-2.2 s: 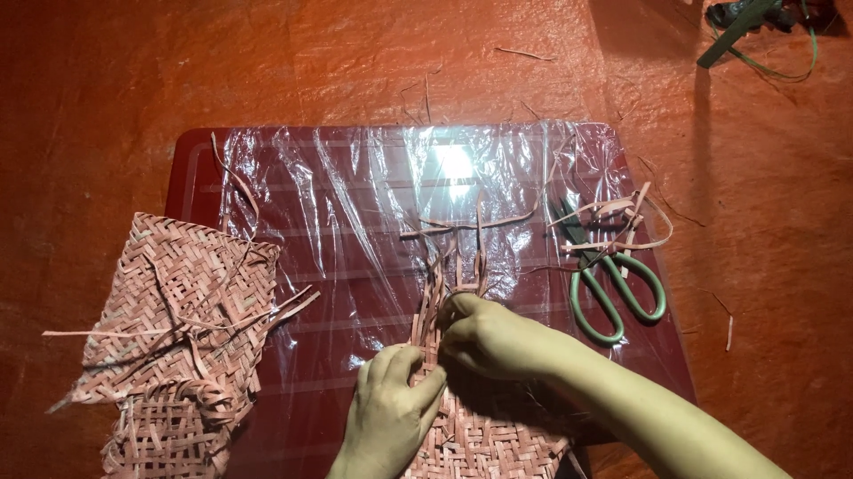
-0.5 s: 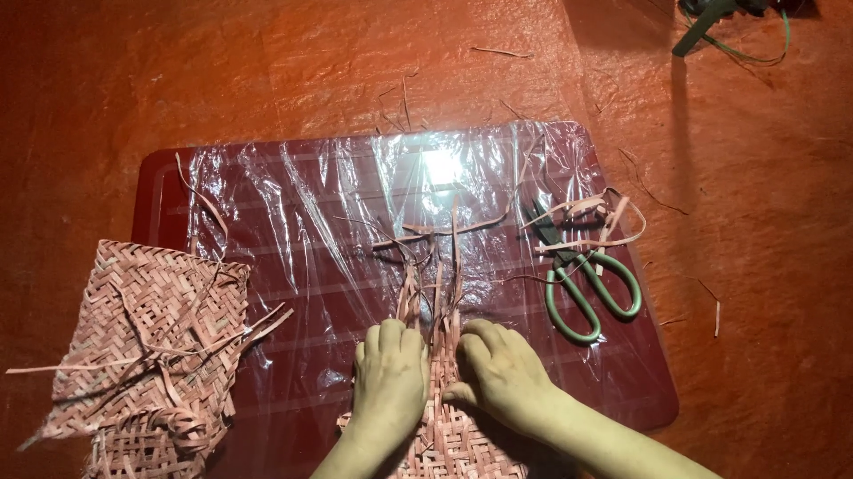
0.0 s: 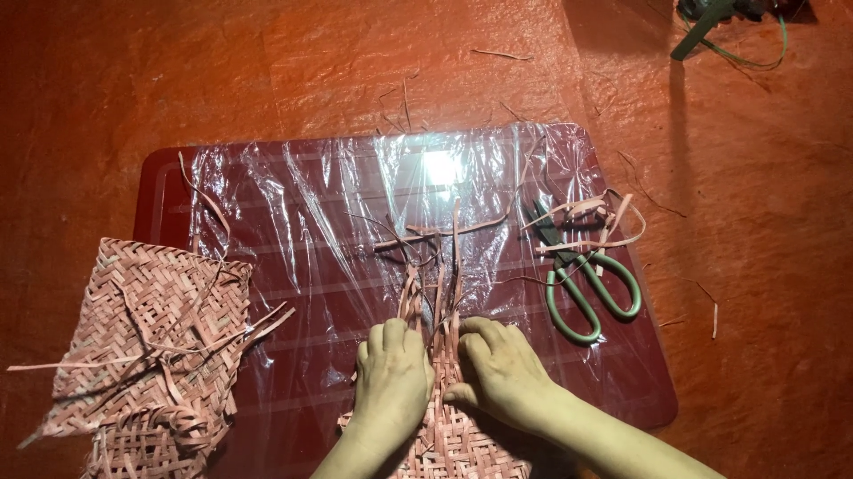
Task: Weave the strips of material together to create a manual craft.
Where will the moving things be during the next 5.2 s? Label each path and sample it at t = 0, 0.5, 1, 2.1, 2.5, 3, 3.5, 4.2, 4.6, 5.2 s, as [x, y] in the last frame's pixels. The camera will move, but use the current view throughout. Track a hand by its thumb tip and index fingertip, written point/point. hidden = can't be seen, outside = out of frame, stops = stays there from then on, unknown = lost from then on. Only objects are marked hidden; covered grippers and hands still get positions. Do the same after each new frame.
pink woven mat with long loose strip ends: [440, 419] [442, 419] [441, 420] [442, 434] [442, 430] [443, 424] [442, 429] [427, 426] stops
left hand: [421, 359]/[418, 347] [427, 358]/[420, 346] [425, 367]/[422, 348] [406, 389]/[401, 383] [412, 397]/[393, 378] [409, 393]/[398, 380] [409, 392]/[394, 380] [371, 372]/[366, 350] [379, 352]/[377, 352] [380, 368]/[385, 347]
right hand: [442, 398]/[469, 349] [442, 401]/[467, 346] [444, 396]/[465, 340] [439, 354]/[416, 338] [422, 335]/[419, 341] [408, 344]/[422, 347] [421, 347]/[418, 344] [427, 347]/[419, 339] [417, 369]/[408, 358] [401, 353]/[407, 335]

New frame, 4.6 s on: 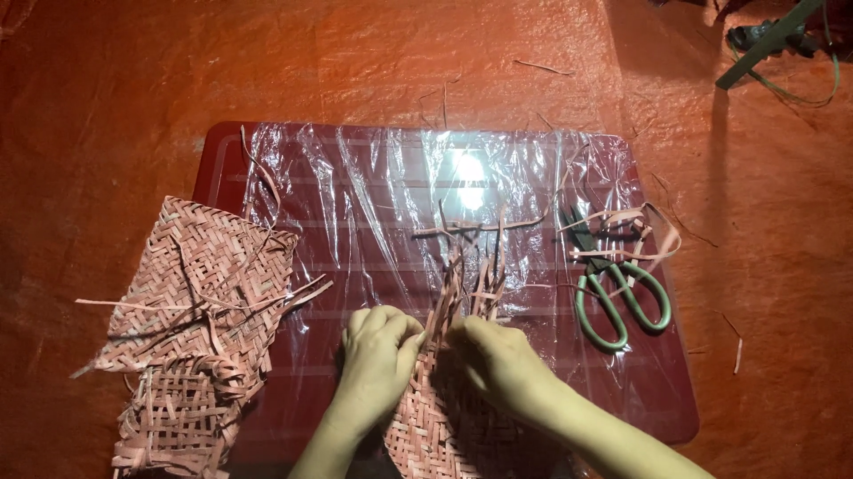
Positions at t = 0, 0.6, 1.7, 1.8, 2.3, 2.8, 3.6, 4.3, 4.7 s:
left hand: [421, 337]/[419, 337] [422, 352]/[428, 333] [396, 371]/[392, 371] [393, 366]/[392, 368] [415, 348]/[420, 345] [416, 344]/[419, 368] [408, 360]/[418, 349] [401, 354]/[414, 354] [404, 356]/[405, 350]
right hand: [459, 357]/[453, 344] [442, 341]/[450, 324] [443, 337]/[441, 339] [441, 335]/[437, 335] [449, 341]/[447, 345] stops

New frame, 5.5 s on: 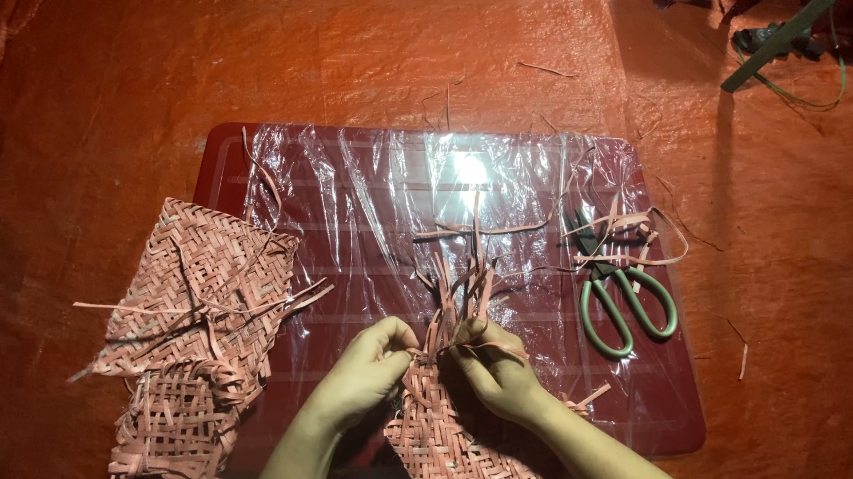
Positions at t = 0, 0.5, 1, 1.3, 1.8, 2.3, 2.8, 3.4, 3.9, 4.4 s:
pink woven mat with long loose strip ends: [460, 424] [459, 426] [461, 427] [462, 428] [464, 427] [471, 413] [486, 402] [472, 396] [481, 396] [484, 400]
left hand: [410, 358]/[416, 351] [405, 358]/[411, 357] [412, 364]/[414, 353] [419, 364]/[416, 352] [425, 365]/[422, 349] [440, 359]/[441, 348] [443, 345]/[465, 342] [433, 334]/[429, 332] [439, 334]/[439, 333] [441, 345]/[447, 337]
right hand: [458, 347]/[463, 352] [456, 348]/[465, 355] [457, 347]/[461, 351] [457, 346]/[459, 350] [459, 341]/[460, 337] [478, 340]/[477, 346] [496, 332]/[496, 331] [464, 339]/[471, 349] [452, 357]/[462, 365] [454, 353]/[459, 365]

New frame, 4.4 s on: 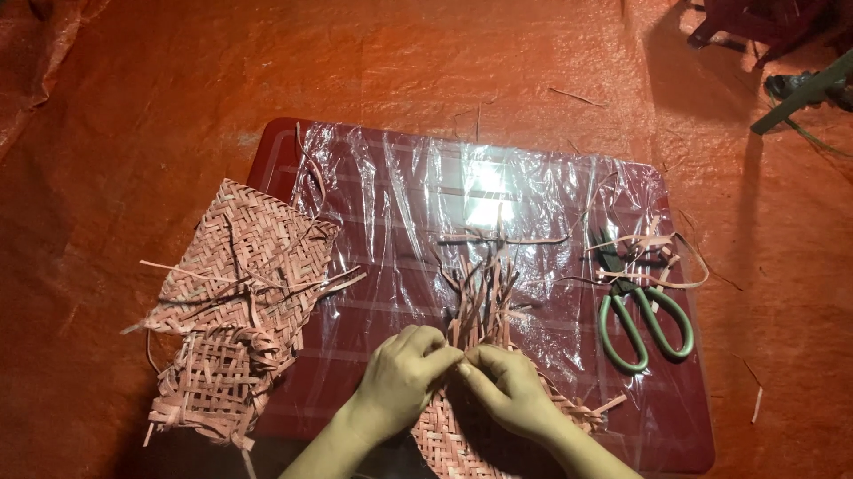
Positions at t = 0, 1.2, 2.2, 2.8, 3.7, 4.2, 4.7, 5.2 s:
pink woven mat with long loose strip ends: [485, 418] [478, 415] [488, 421] [542, 344] [522, 337] [530, 335] [524, 325] [524, 324]
left hand: [448, 359]/[455, 352] [446, 383]/[451, 373] [471, 354]/[458, 368] [462, 369]/[471, 377] [459, 367]/[456, 391] [467, 376]/[474, 364] [467, 380]/[475, 394] [461, 382]/[467, 369]
right hand: [460, 368]/[463, 380] [481, 354]/[478, 356] [482, 367]/[477, 359] [483, 392]/[488, 373] [476, 386]/[482, 387] [482, 374]/[483, 374] [479, 371]/[484, 366] [474, 381]/[474, 365]

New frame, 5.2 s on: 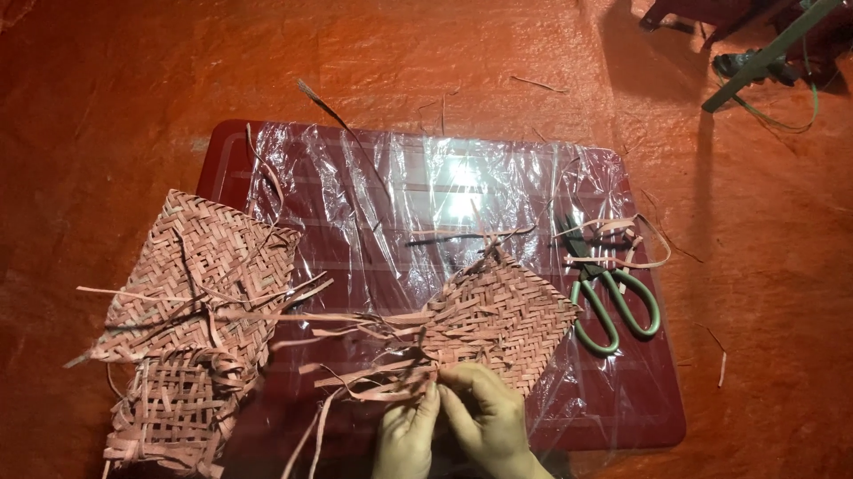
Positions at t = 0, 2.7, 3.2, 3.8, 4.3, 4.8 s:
pink woven mat with long loose strip ends: [492, 326] [501, 324] [504, 332] [513, 343] [488, 423] [482, 424]
right hand: [444, 390]/[443, 373] [454, 399]/[461, 387] [454, 404]/[453, 393] [463, 391]/[478, 385] [480, 365]/[488, 311] [473, 368]/[495, 316]

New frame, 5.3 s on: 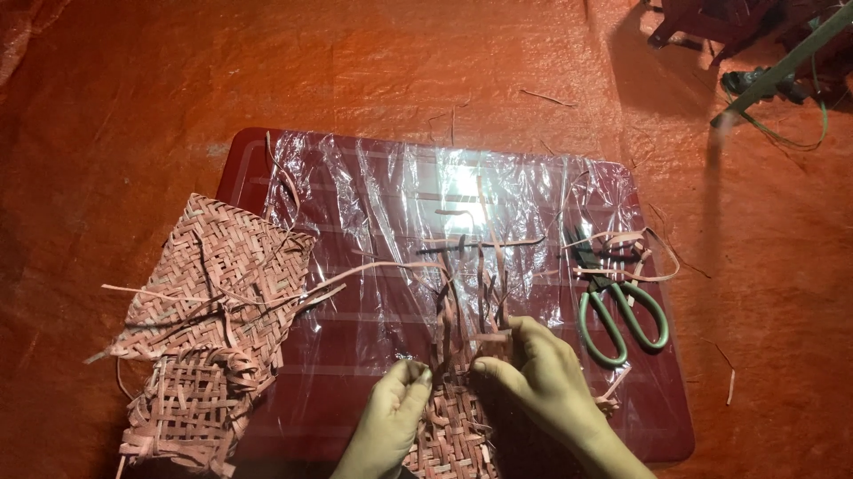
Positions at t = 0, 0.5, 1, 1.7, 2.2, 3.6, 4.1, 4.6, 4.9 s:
pink woven mat with long loose strip ends: [482, 426] [485, 421] [482, 416] [469, 408] [468, 412] [499, 403] [529, 344] [530, 334] [526, 336]
left hand: [430, 378]/[439, 382] [432, 379]/[430, 378] [433, 369]/[447, 364] [424, 347]/[423, 347] [426, 355]/[428, 347] [437, 392]/[440, 396] [445, 379]/[452, 385] [443, 376]/[452, 376] [445, 377]/[456, 373]
right hand: [478, 364]/[504, 324] [478, 362]/[504, 326] [478, 354]/[499, 330] [468, 363]/[456, 343] [437, 356]/[431, 336] [467, 421]/[453, 395] [469, 399]/[467, 390] [478, 388]/[475, 382] [487, 375]/[487, 369]

